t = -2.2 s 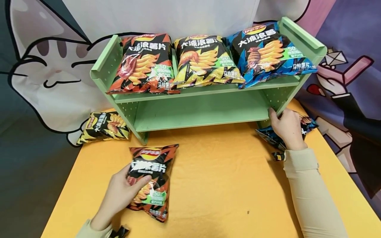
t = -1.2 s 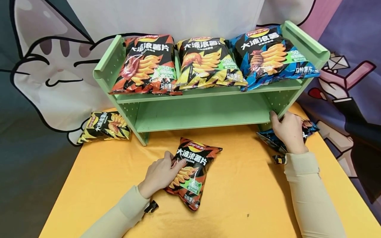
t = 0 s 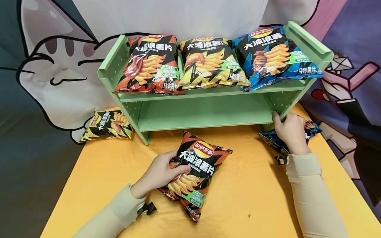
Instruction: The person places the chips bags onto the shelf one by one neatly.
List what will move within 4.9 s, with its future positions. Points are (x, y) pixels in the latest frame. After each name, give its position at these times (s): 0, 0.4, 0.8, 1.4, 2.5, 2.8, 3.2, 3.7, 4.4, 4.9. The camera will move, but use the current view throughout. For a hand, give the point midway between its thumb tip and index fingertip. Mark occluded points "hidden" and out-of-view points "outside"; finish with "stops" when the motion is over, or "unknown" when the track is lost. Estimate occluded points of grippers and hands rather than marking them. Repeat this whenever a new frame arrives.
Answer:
red and black chips bag: (194, 173) (184, 145) (170, 118) (166, 114) (165, 112) (166, 112) (161, 113) stops
left hand: (189, 164) (177, 134) (160, 111) (152, 104) (150, 104) (153, 108) (142, 107) (107, 116) (91, 134) (99, 124)

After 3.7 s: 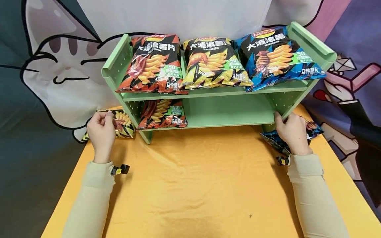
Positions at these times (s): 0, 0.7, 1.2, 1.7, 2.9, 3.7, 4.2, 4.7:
yellow and black chips bag: (114, 124) (111, 124) (110, 122) (110, 122) (105, 144) (120, 174) (159, 179) (204, 169)
left hand: (110, 115) (93, 133) (101, 123) (106, 122) (92, 142) (109, 172) (149, 175) (193, 164)

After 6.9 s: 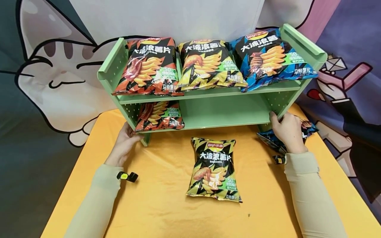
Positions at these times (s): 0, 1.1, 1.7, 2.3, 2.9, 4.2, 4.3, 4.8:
yellow and black chips bag: (214, 169) (214, 169) (214, 169) (214, 171) (221, 162) (209, 110) stops
right hand: (275, 117) (246, 149) (226, 168) (223, 166) (232, 167) (214, 101) (216, 104) (217, 97)

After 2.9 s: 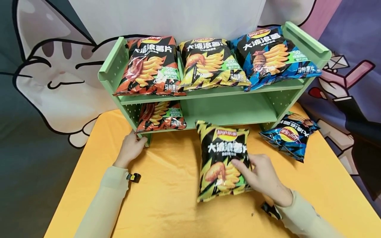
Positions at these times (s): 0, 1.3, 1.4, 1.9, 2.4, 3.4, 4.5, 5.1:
yellow and black chips bag: (224, 161) (210, 110) stops
blue and black chips bag: (291, 134) (291, 134) (291, 134) (291, 134) (291, 134) (290, 134) (299, 160) (280, 176)
right hand: (236, 167) (216, 100) (218, 103) (218, 97) (251, 113) (305, 142) (312, 158) (291, 170)

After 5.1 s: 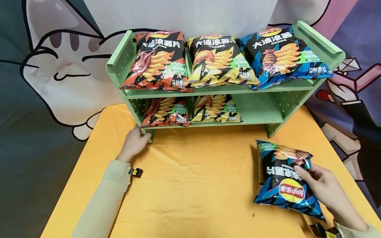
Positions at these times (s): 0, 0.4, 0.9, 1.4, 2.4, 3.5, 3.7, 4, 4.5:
blue and black chips bag: (286, 178) (252, 176) (223, 173) (217, 175) (217, 172) (222, 162) (219, 161) stops
right hand: (296, 172) (257, 165) (220, 160) (207, 152) (237, 177) (238, 145) (233, 142) (229, 142) (230, 161)

